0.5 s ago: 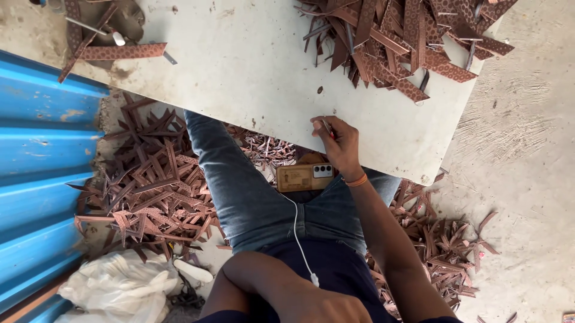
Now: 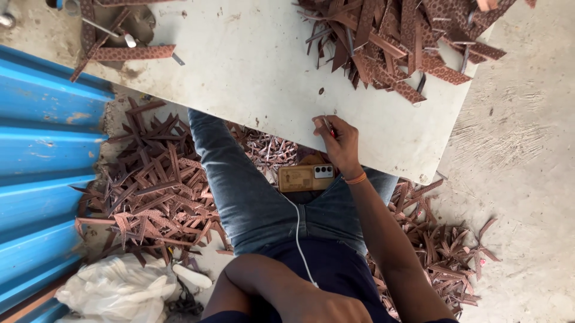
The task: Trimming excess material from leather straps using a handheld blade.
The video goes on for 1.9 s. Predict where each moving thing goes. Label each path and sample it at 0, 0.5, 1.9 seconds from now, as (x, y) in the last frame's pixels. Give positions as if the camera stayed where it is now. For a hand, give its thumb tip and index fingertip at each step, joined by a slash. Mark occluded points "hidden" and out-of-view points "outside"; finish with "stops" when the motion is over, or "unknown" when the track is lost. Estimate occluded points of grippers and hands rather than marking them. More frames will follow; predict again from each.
small red-handled cutter blade: (331, 128) (329, 130) (301, 134)
right hand: (317, 121)/(316, 121) (319, 122)/(317, 122) (303, 134)/(299, 118)

